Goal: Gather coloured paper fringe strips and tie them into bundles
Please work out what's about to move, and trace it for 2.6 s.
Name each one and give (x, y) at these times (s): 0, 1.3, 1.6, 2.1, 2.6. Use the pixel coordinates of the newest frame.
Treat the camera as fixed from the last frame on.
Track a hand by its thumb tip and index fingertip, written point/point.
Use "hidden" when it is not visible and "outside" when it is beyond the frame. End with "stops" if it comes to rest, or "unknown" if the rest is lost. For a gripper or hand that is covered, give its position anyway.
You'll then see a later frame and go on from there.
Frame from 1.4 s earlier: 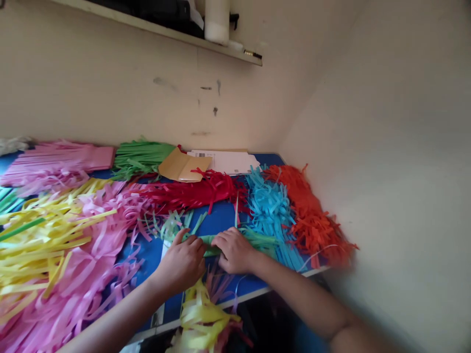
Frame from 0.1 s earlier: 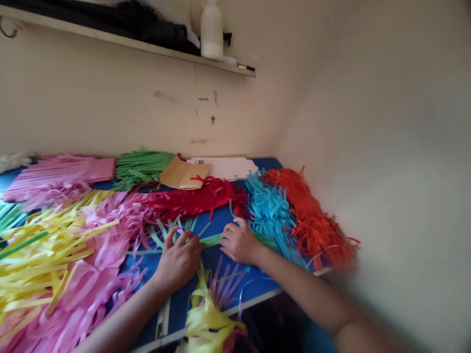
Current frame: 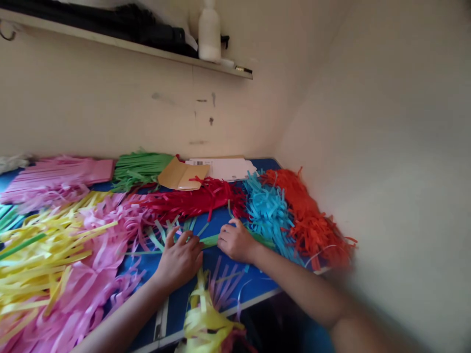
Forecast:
left hand: (201, 249)/(204, 250) (199, 243)/(208, 244) (204, 236)/(206, 240) (199, 240)/(198, 243) (204, 239)/(208, 244)
right hand: (218, 245)/(221, 247) (216, 240)/(216, 239) (211, 236)/(214, 233) (218, 236)/(222, 236) (214, 236)/(216, 239)

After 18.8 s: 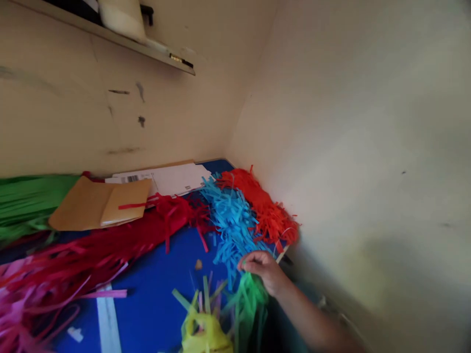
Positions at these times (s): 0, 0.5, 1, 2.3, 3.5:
green paper fringe bundle: (251, 299) outside outside outside outside
thin white ribbon: hidden hidden hidden (237, 290) (271, 301)
right hand: (243, 267)/(244, 269) outside (272, 344)/(268, 347) (210, 237)/(204, 238) outside

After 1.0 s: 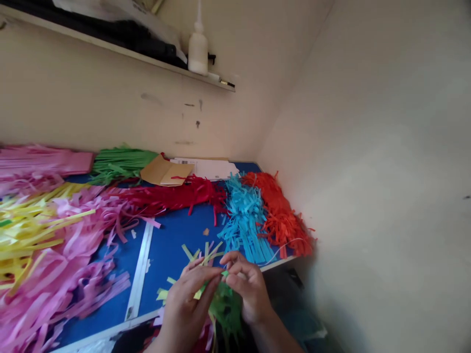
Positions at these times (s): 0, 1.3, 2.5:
green paper fringe bundle: (226, 306) (175, 300) (181, 306)
thin white ribbon: hidden (230, 264) (244, 264)
left hand: (219, 278)/(224, 274) (175, 257)/(182, 282) (196, 294)/(192, 292)
right hand: (227, 278)/(225, 283) (221, 215)/(217, 214) (203, 290)/(201, 286)

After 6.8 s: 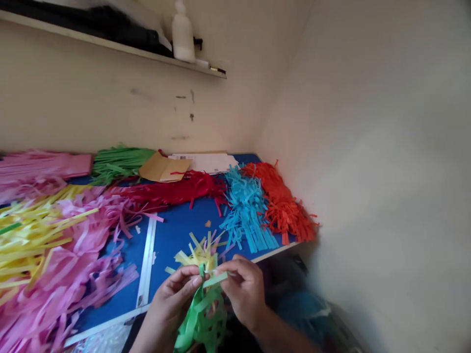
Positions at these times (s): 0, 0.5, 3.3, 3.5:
orange paper fringe sheet: (281, 197) (281, 197) (285, 181) (264, 162)
right hand: (220, 274)/(215, 274) (218, 278)/(215, 281) (289, 145)/(286, 146) (256, 156)/(255, 155)

